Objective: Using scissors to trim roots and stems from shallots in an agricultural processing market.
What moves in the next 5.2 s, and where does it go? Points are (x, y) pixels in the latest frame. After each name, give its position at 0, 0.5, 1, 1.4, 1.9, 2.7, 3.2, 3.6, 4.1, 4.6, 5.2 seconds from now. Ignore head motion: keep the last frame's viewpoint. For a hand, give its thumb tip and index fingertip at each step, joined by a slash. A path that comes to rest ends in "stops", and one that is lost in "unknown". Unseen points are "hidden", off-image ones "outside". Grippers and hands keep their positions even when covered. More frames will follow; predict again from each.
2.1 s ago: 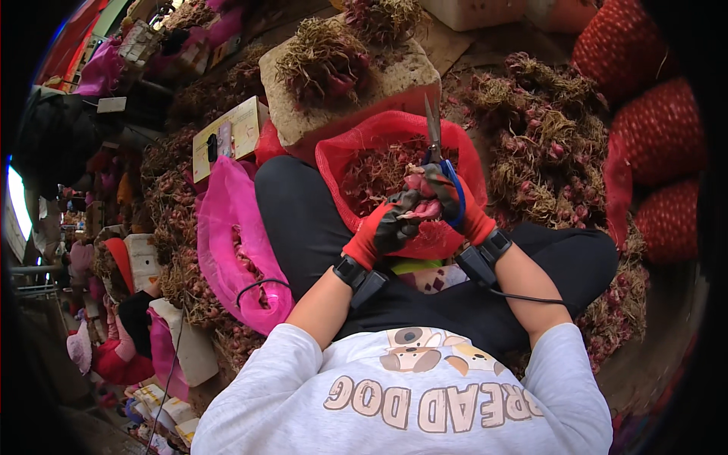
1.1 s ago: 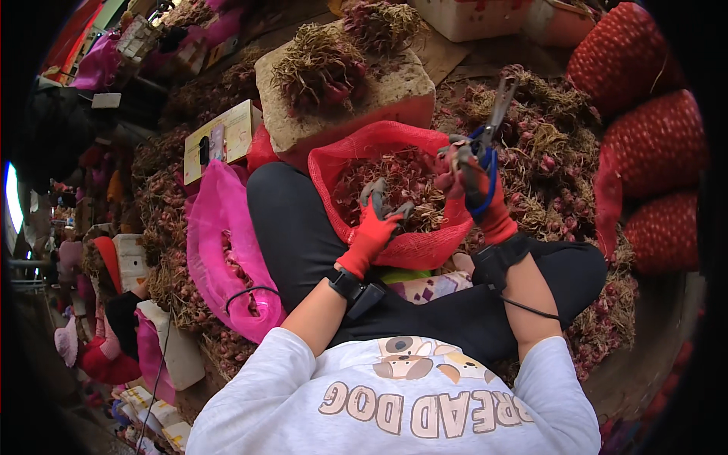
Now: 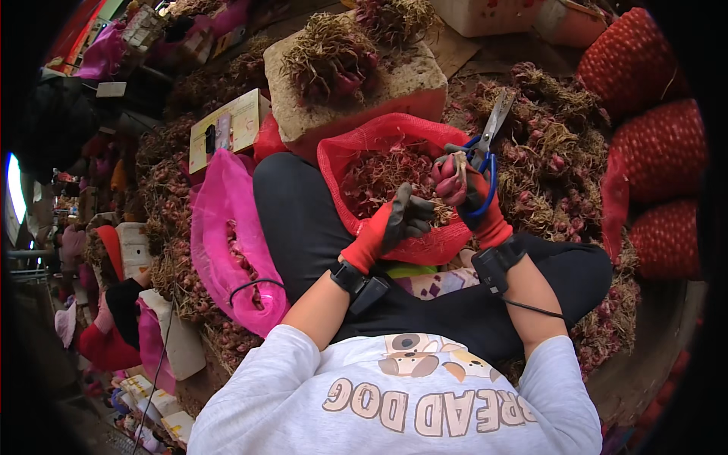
blue-handled scissors: (483, 148) (430, 171) (447, 160) (448, 160) (450, 159) (442, 162) (437, 166) (439, 164) (433, 164) (428, 174) (471, 150)
small shallot cluster: (448, 180) (410, 195) (417, 192) (426, 189) (424, 188) (421, 206) (421, 214) (422, 211) (422, 213) (420, 212) (430, 180)
left hand: (411, 189)/(429, 202) (390, 182)/(421, 200) (402, 194)/(405, 181) (414, 205)/(408, 188) (416, 217)/(406, 212) (403, 208)/(410, 200) (410, 207)/(415, 203) (405, 208)/(410, 203) (397, 191)/(406, 191) (405, 200)/(409, 198) (393, 194)/(390, 166)
right hand: (464, 158)/(446, 162) (417, 196)/(420, 177) (433, 173)/(425, 176) (439, 176)/(431, 170) (432, 176)/(431, 168) (426, 188)/(419, 172) (425, 194)/(414, 190) (423, 194)/(419, 185) (428, 192)/(416, 191) (423, 197)/(412, 196) (452, 164)/(442, 159)

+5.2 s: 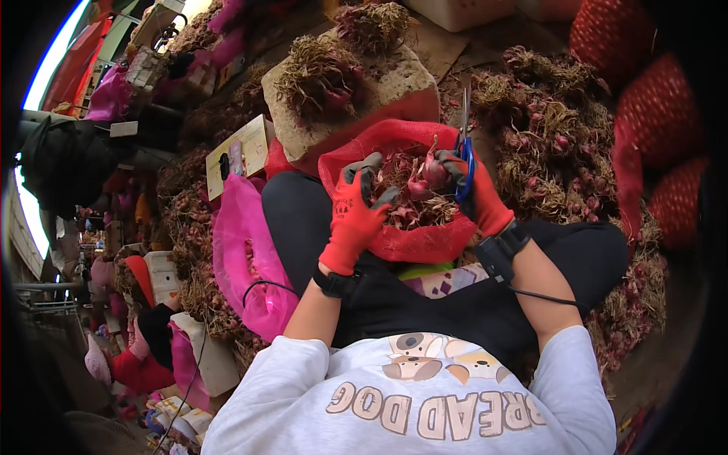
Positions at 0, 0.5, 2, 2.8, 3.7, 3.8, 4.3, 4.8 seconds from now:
blue-handled scissors: (464, 142) (454, 150) (477, 135) (472, 128) (469, 144) (463, 143) (468, 144) (462, 147)
small shallot cluster: (428, 177) (430, 185) (434, 160) (435, 168) stops
left hand: (391, 196)/(384, 169) (421, 207)/(420, 188) (424, 188)/(399, 149) (416, 187)/(410, 171) (423, 194)/(418, 158) (420, 196)/(416, 166) (416, 189)/(414, 171) (419, 190)/(409, 148)
right hand: (447, 159)/(437, 156) (431, 169)/(438, 158) (462, 150)/(452, 144) (458, 157)/(447, 143) (454, 154)/(447, 156) (451, 158)/(444, 158) stops

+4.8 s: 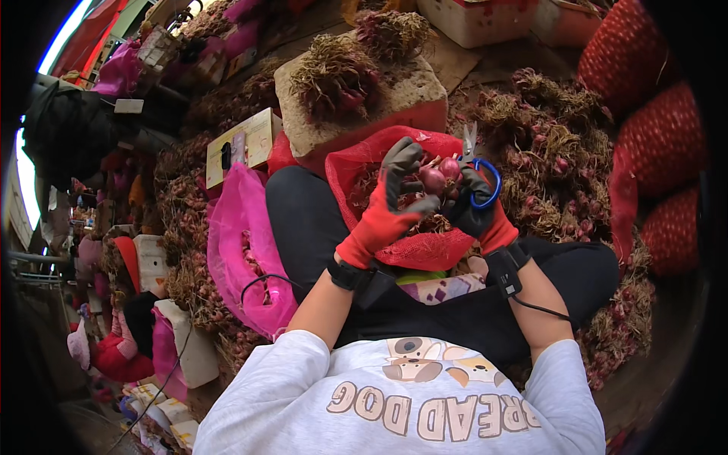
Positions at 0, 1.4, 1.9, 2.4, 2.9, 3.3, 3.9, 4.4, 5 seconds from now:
blue-handled scissors: (470, 160) (482, 154) (476, 147) (472, 150) (484, 152) (485, 148) (448, 168) (431, 181) (418, 207)
small shallot cluster: (439, 177) (445, 177) (443, 184) (441, 199) (449, 199) (449, 190) (418, 189) (400, 200) (374, 181)
left hand: (428, 196)/(422, 155) (441, 200)/(432, 158) (425, 194)/(434, 189) (425, 193)/(437, 189) (444, 209)/(445, 205) (445, 197)/(445, 180) (401, 178)/(420, 174) (374, 171)/(403, 169) (343, 169)/(369, 158)
right hand: (459, 171)/(448, 165) (453, 180)/(449, 167) (453, 178)/(450, 165) (454, 169)/(448, 166) (456, 169)/(455, 152) (467, 157)/(458, 153) (438, 183)/(426, 184) (426, 200)/(441, 187) (417, 229)/(434, 213)

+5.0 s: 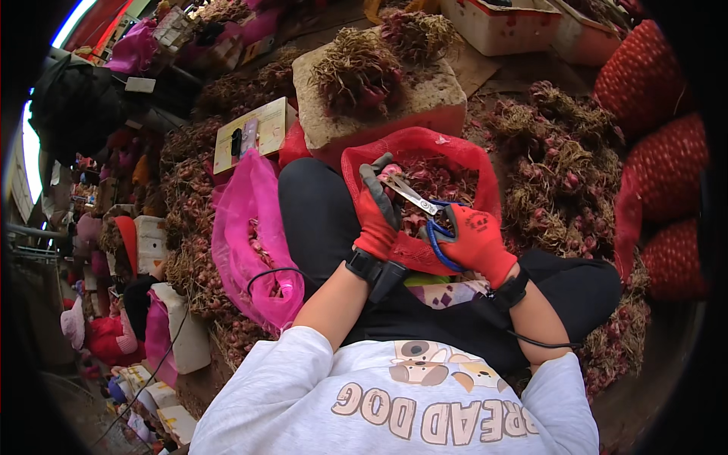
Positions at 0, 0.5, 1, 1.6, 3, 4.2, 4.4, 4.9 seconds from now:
blue-handled scissors: (432, 210) (432, 211) (438, 203) (439, 204) (470, 162) (455, 153) (473, 138) (469, 167)
small shallot cluster: (390, 181) (391, 179) (384, 176) (396, 180) (432, 202) (356, 222) (227, 214) (219, 253)
pink mesh bag: (251, 243) (251, 243) (251, 243) (251, 243) (251, 243) (251, 243) (251, 243) (266, 250)
left hand: (361, 166)/(386, 157) (369, 165)/(386, 157) (374, 166)/(380, 156) (373, 163)/(386, 151) (423, 197)/(433, 174) (343, 203)/(364, 180) (213, 201)/(237, 181) (247, 253)/(234, 242)
right hand: (430, 233)/(448, 218) (430, 232)/(446, 219) (430, 225)/(455, 210) (437, 225)/(453, 215) (454, 189)/(450, 178) (450, 168)/(443, 162) (466, 157)/(462, 155) (466, 183)/(465, 181)

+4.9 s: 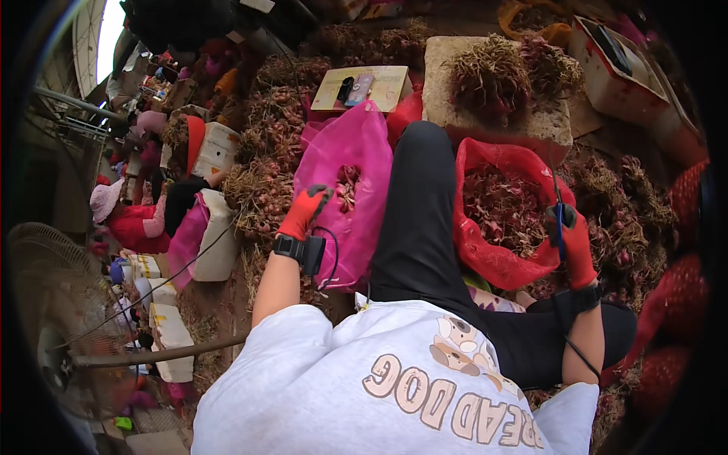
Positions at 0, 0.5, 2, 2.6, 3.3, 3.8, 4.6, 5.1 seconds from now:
blue-handled scissors: (559, 205) (552, 207) (651, 208) (577, 166) (498, 110) (505, 132) (554, 157) (564, 202)
pink mesh bag: (344, 199) (318, 217) (319, 180) stops
small shallot cluster: hidden hidden (472, 103) (462, 85) (459, 95) (453, 89) (492, 104) (533, 212)
left hand: (328, 195)/(317, 180) (250, 263)/(240, 256) (483, 98)/(481, 102) (469, 74)/(469, 88) (466, 89)/(465, 93) (449, 81)/(453, 84) (481, 92)/(493, 91) (530, 202)/(534, 205)
right hand: (551, 217)/(550, 215) (547, 223)/(549, 216) (651, 215)/(652, 225) (582, 171)/(568, 185) (500, 110)/(496, 132) (506, 134)/(501, 152) (551, 166)/(546, 174) (553, 211)/(542, 204)

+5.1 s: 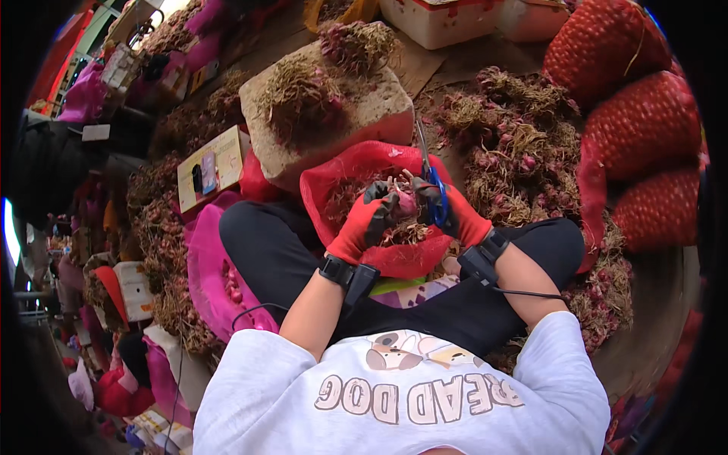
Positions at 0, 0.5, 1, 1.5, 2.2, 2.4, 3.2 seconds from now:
blue-handled scissors: (428, 168) (409, 178) (413, 174) (415, 174) (412, 211) stops
small shallot cluster: (402, 199) (397, 211) (393, 217) (395, 219) (346, 189) stops
left hand: (392, 193)/(398, 194) (385, 202)/(396, 204) (378, 202)/(391, 210) (358, 197)/(384, 196) (337, 195)/(335, 179) (344, 196)/(338, 177) (352, 198)/(342, 180)
right hand: (421, 185)/(408, 184) (405, 194)/(400, 191) (412, 200)/(401, 191) (409, 198)/(404, 181) (409, 234)/(414, 219) (411, 233)/(421, 220) (416, 234)/(429, 219)

